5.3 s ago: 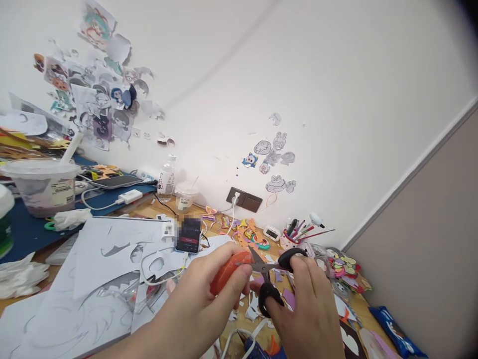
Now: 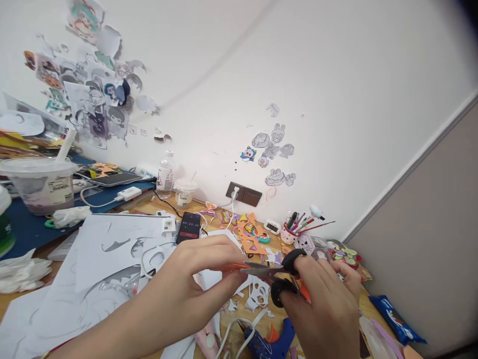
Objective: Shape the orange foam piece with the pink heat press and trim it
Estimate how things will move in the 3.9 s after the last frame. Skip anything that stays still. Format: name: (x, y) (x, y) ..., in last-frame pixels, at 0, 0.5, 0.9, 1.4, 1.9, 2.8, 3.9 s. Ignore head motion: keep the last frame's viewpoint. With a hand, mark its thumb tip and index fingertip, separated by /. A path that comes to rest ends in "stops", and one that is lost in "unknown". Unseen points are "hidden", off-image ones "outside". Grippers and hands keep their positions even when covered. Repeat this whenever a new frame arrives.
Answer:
orange flower-shaped foam piece: (228, 267) (231, 255) (232, 271) (232, 259) (233, 252) (236, 266) (244, 254)
black-handled scissors: (273, 273) (276, 268) (279, 272) (271, 270) (270, 264) (258, 283) (259, 276)
left hand: (242, 270)/(257, 280) (247, 262)/(253, 260) (249, 281)/(264, 285) (249, 267)/(253, 273) (243, 246)/(250, 267) (239, 257)/(242, 262) (247, 264)/(237, 276)
right hand: (294, 274)/(290, 275) (260, 275)/(284, 251) (280, 272)/(294, 255) (255, 274)/(278, 263) (266, 267)/(282, 252) (261, 296)/(266, 285) (263, 289)/(270, 287)

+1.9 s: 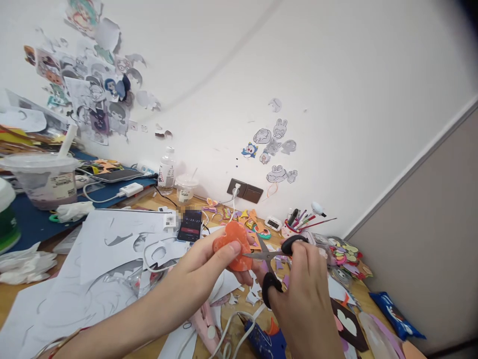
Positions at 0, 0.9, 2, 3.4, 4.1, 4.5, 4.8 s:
orange flower-shaped foam piece: (234, 246) (237, 260) (244, 248) (239, 256) (238, 263) (239, 262) (240, 260)
black-handled scissors: (270, 258) (259, 278) (260, 271) (259, 273) (265, 271) (264, 269) (267, 267)
left hand: (243, 241)/(250, 261) (240, 251)/(243, 256) (247, 258)/(237, 269) (253, 277)/(247, 271) (258, 266)/(239, 289) (256, 257)/(252, 272) (258, 258)/(244, 278)
right hand: (266, 262)/(282, 247) (261, 290)/(267, 279) (263, 284)/(271, 281) (277, 294)/(271, 268) (269, 276)/(274, 262) (263, 280)/(274, 263) (278, 283)/(278, 255)

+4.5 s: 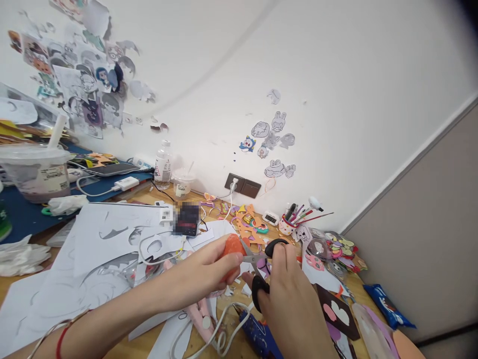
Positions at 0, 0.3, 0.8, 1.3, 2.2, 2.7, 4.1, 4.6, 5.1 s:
orange flower-shaped foam piece: (232, 254) (234, 252) (231, 249) (232, 248) (228, 242) (233, 244) (188, 218) (227, 249) (246, 264)
black-handled scissors: (258, 261) (262, 260) (258, 260) (258, 261) (256, 254) (252, 260) (297, 259) (307, 252) (319, 276)
left hand: (250, 249)/(246, 265) (251, 250)/(237, 270) (244, 247)/(233, 267) (245, 247)/(237, 261) (244, 239)/(233, 256) (244, 250)/(246, 245) (192, 198)/(183, 226) (231, 260)/(235, 258) (243, 239)/(246, 275)
right hand: (258, 272)/(269, 256) (273, 275)/(273, 248) (265, 276)/(266, 258) (253, 277)/(264, 270) (256, 271)/(264, 264) (252, 278)/(257, 266) (265, 254)/(288, 227) (270, 269)/(261, 265) (258, 270)/(259, 267)

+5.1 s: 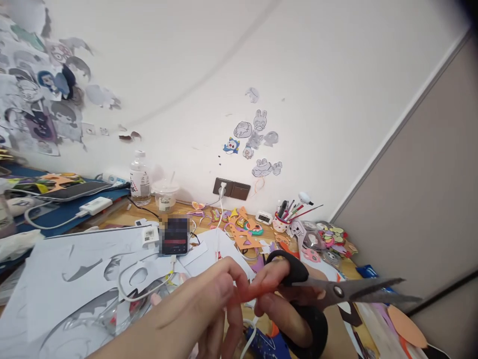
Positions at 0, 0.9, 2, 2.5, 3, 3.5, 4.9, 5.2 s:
orange flower-shaped foam piece: (246, 292) (243, 278) (243, 273) (236, 285) (237, 284) (235, 291) (243, 271) (247, 267)
black-handled scissors: (329, 293) (328, 279) (286, 272) (289, 265) (277, 271) (275, 280) (266, 278) (317, 284)
left hand: (239, 265)/(249, 305) (248, 282)/(241, 274) (241, 271)/(240, 264) (243, 280)/(256, 281) (242, 289)/(258, 272) (241, 287)/(266, 279) (248, 282)/(252, 262) (249, 283)/(262, 264)
right hand: (261, 297)/(261, 291) (269, 272)/(274, 257) (264, 266)/(269, 263) (307, 274)/(295, 249) (299, 279)/(294, 278) (299, 297)/(287, 288) (268, 292)/(268, 277) (275, 270)/(289, 273)

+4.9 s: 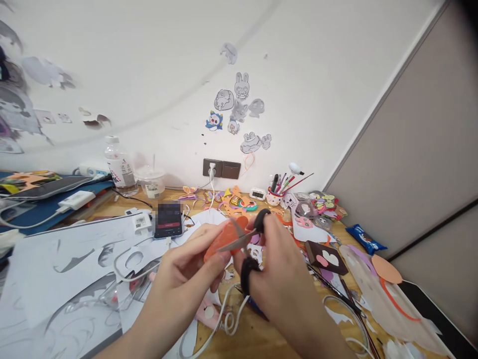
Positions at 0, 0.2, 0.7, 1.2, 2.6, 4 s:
orange flower-shaped foam piece: (226, 239) (229, 235) (238, 239) (244, 245) hidden (179, 256)
black-handled scissors: (248, 242) (295, 240) (280, 248) (273, 253) (310, 278) (304, 277)
left hand: (230, 248)/(236, 230) (231, 249)/(244, 230) (228, 260)/(255, 233) (230, 271)/(259, 241) unknown
right hand: (254, 255)/(253, 242) (257, 235)/(270, 235) (249, 234)/(260, 236) (249, 249)/(252, 242) (314, 289)/(319, 283) (181, 247)/(170, 262)

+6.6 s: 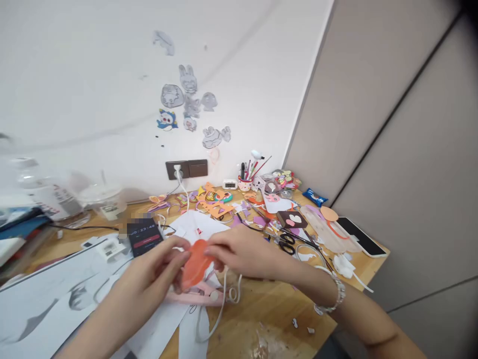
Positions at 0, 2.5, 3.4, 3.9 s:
curved orange foam strip: (335, 231) (335, 231) (360, 240) (227, 272)

